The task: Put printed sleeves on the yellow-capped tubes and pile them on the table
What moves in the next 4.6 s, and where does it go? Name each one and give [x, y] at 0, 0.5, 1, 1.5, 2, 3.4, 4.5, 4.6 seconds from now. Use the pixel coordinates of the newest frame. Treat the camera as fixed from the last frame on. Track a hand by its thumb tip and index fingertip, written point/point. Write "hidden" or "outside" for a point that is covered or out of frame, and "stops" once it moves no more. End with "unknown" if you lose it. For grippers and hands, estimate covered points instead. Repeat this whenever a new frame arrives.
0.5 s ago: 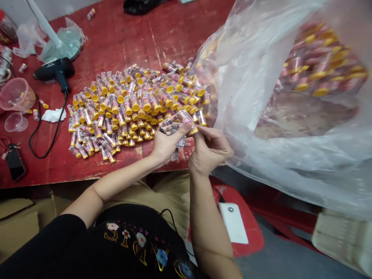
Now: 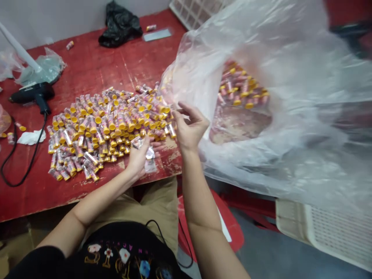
bunch of printed sleeves: [145, 153] [138, 172] [158, 173] [140, 185] [137, 184] [136, 184] [142, 185] [142, 183]
yellow-capped tube: hidden hidden [211, 166] [171, 183] [168, 196] [176, 204] [164, 188] [164, 185]
left hand: [151, 135]/[153, 139] [144, 155]/[145, 162] [161, 150]/[170, 157] [157, 177]/[153, 179] [150, 178]/[148, 182] [151, 172]/[149, 179] [169, 190]/[158, 168] [169, 188]/[158, 167]
right hand: [186, 109]/[188, 104] [206, 92]/[209, 100] [193, 157]/[196, 158] [170, 188]/[168, 180] [176, 182]/[170, 176] [169, 205]/[174, 194] [169, 197]/[170, 190] [169, 195]/[171, 189]

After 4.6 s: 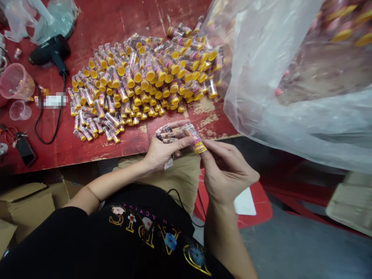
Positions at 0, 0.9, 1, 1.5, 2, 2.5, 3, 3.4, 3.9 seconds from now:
bunch of printed sleeves: [167, 139] [165, 135] [168, 135] [158, 137] [165, 145] [168, 146] [169, 144] [167, 143] [171, 147]
yellow-capped tube: hidden [338, 63] [262, 110] [202, 131] [220, 137] [205, 144] [194, 144] [199, 140] [197, 140]
left hand: [203, 140]/[189, 122] [177, 109]/[174, 120] [179, 109]/[176, 119] [177, 114]/[167, 131] [177, 118]/[170, 133] [185, 123]/[174, 133] [193, 133]/[182, 130] [196, 135]/[185, 130] [208, 154]/[196, 135]
right hand: [200, 150]/[204, 143] [273, 74]/[270, 79] [227, 104]/[231, 104] [188, 124]/[189, 125] [217, 139]/[233, 128] [198, 149]/[219, 142] [192, 157]/[202, 148] [197, 151]/[201, 144] [201, 148]/[207, 140]

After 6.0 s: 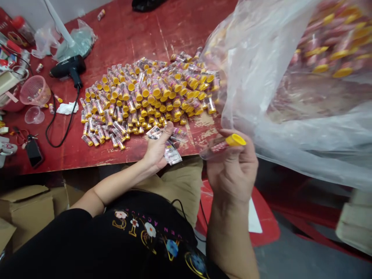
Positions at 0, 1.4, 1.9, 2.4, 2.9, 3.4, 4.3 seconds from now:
bunch of printed sleeves: [167, 145] [177, 148] [168, 141] [176, 133] [169, 144] [170, 149] [171, 146]
yellow-capped tube: [224, 146] [199, 141] hidden hidden hidden hidden hidden
yellow-capped tube: hidden hidden hidden hidden [211, 135] [230, 139] [203, 151]
left hand: [179, 120]/[169, 131] [211, 142]/[195, 137] [180, 129]/[180, 126] [197, 112]/[183, 122] [188, 122]/[177, 128] [183, 121]/[174, 135] [199, 136]/[189, 135]
right hand: [233, 143]/[218, 134] [205, 148]/[208, 142] [297, 43]/[293, 43] unknown

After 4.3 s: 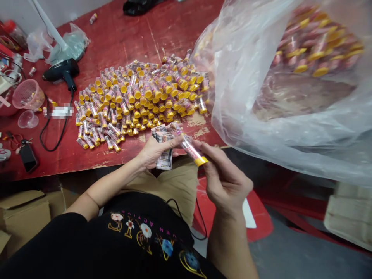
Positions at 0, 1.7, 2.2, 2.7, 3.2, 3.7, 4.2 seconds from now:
bunch of printed sleeves: [164, 146] [164, 139] [171, 141] [163, 146] [168, 150] [167, 144] [170, 150]
yellow-capped tube: hidden hidden [200, 140] [195, 141] [199, 154] [194, 149] [196, 144]
left hand: [189, 137]/[181, 135] [178, 122]/[173, 129] [190, 122]/[178, 128] [176, 123]/[165, 134] [181, 125]/[172, 137] [196, 141]/[184, 138] [201, 146]/[191, 142]
right hand: [201, 162]/[203, 145] [247, 85]/[258, 92] [186, 136]/[191, 135] [186, 141]/[186, 130] [189, 156]/[196, 146] [188, 164]/[208, 145] [200, 155]/[206, 146]

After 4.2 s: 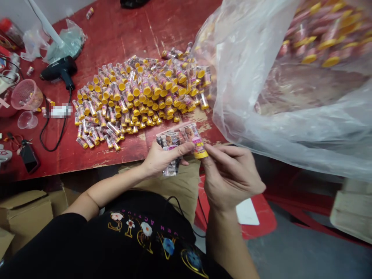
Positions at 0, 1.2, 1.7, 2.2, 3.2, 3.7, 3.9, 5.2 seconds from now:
bunch of printed sleeves: [170, 149] [167, 133] [164, 137] [157, 138] [156, 146] [157, 147] [158, 147] [167, 153]
yellow-capped tube: hidden hidden hidden [276, 106] [214, 142] [191, 156] [184, 152] [189, 145]
left hand: [201, 144]/[191, 140] [179, 120]/[177, 127] [181, 121]/[171, 130] [181, 131]/[166, 137] [165, 121]/[158, 135] [173, 127]/[163, 140] [179, 132]/[170, 138] [194, 148]/[184, 146]
right hand: [201, 154]/[207, 144] [239, 80]/[240, 86] unknown

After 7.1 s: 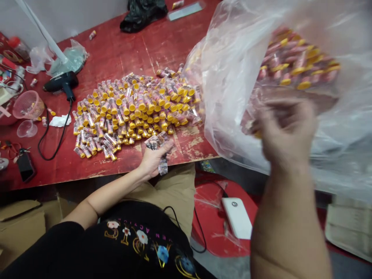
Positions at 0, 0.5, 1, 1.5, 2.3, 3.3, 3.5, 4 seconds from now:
bunch of printed sleeves: [159, 150] [151, 158] [153, 162] [155, 162] [160, 163] [162, 151] [164, 138] [159, 145]
yellow-capped tube: hidden [181, 161] [181, 170] [178, 166] [181, 160] hidden hidden hidden
yellow-capped tube: hidden hidden hidden hidden hidden hidden [286, 60] [196, 146]
left hand: [179, 139]/[168, 144] [167, 140]/[159, 149] [165, 141]/[161, 153] [176, 151]/[168, 154] [188, 164]/[175, 140] [177, 136]/[168, 140] [179, 127]/[169, 132] [175, 131]/[166, 137]

